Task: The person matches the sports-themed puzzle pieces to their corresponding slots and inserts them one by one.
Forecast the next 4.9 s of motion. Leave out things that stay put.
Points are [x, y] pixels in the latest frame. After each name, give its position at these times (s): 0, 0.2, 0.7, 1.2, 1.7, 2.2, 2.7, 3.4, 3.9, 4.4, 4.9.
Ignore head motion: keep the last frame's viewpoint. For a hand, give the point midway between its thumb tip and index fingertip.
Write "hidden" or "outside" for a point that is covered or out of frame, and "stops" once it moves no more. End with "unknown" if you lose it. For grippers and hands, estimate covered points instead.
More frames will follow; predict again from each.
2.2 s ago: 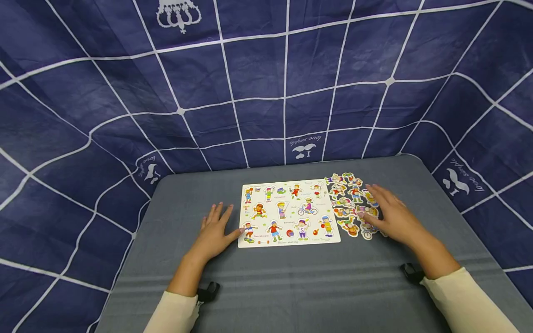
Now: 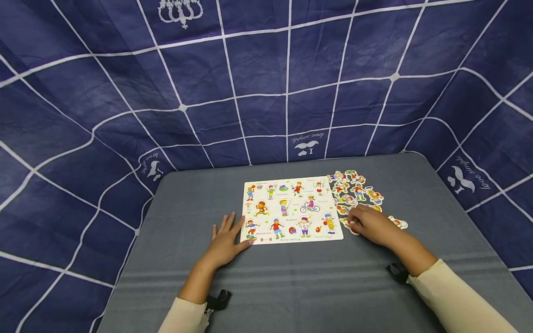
running child puzzle piece: [351, 226] [351, 225] [351, 224] [348, 222] [344, 218] [338, 216] [331, 217] [317, 215] [305, 217] [295, 216] [283, 216]
right hand: [349, 227] [349, 227] [351, 227] [350, 223] [345, 218] [340, 215] [333, 215] [320, 214] [305, 215] [292, 215] [279, 215]

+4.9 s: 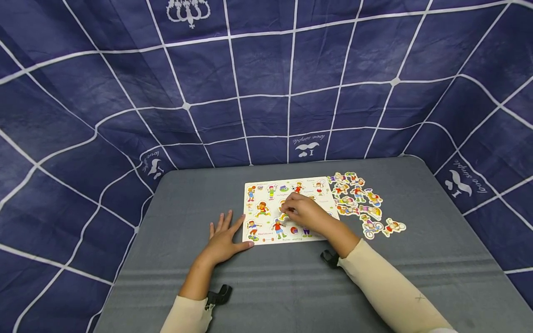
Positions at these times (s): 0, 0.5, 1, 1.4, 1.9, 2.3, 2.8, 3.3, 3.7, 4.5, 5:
running child puzzle piece: [284, 216] [272, 215] [263, 212] stops
right hand: [280, 214] [268, 214] [260, 212] [257, 211] [256, 211] [256, 210] [257, 205] [261, 200] [265, 198] [285, 197] [303, 194]

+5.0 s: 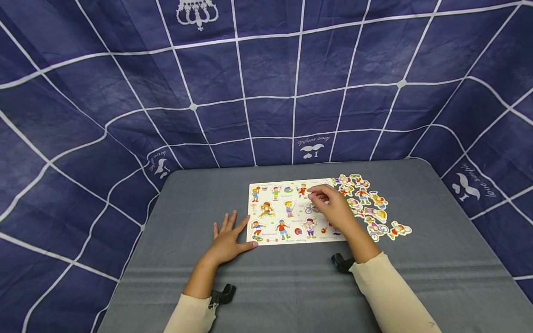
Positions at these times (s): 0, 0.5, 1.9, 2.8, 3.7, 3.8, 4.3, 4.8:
basketball player puzzle piece: [350, 212] [350, 212] [350, 212] [349, 211] [348, 206] [347, 204] [343, 201] [337, 200]
right hand: [307, 195] [320, 194] [351, 209] [354, 214] [349, 210] [348, 209] [343, 206] [335, 203]

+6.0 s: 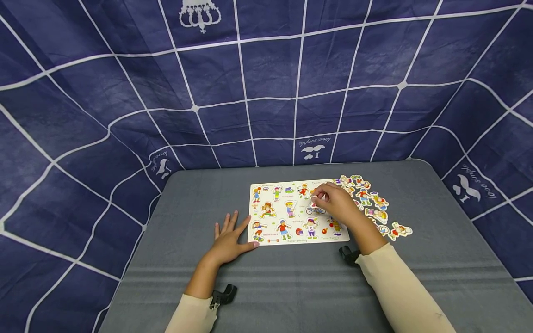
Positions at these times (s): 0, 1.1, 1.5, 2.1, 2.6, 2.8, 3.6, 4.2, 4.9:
basketball player puzzle piece: [316, 199] [295, 196] [284, 196] [270, 197] [264, 198] [263, 198] [258, 196] stops
right hand: [312, 200] [289, 196] [279, 194] [264, 196] [258, 198] [257, 199] [253, 198] stops

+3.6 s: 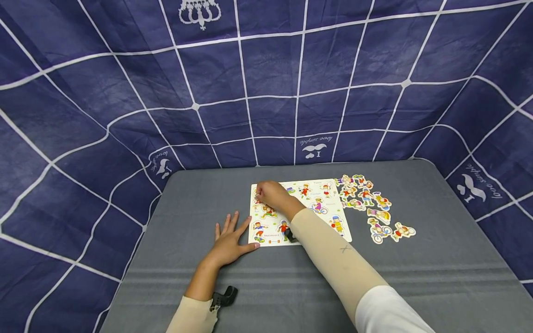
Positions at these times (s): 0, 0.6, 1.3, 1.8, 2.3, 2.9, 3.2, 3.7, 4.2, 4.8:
right hand: [254, 198] [253, 196] [253, 196] [252, 190] [254, 186] [260, 185] [266, 186] [278, 186] [288, 182] [304, 181]

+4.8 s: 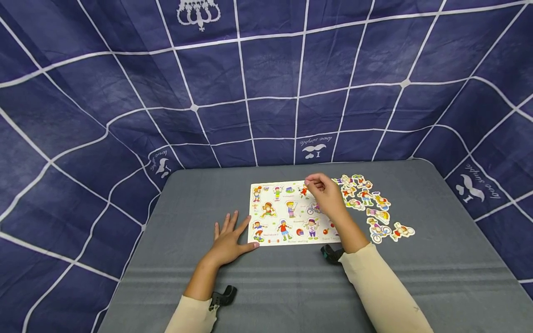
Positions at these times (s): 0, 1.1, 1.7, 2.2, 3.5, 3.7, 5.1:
child athlete puzzle piece: [356, 203] [356, 203] [356, 203] [356, 203] [351, 203] [351, 203] [347, 197]
right hand: [304, 181] [334, 184] [346, 191] [350, 200] [352, 205] [352, 205] [348, 197]

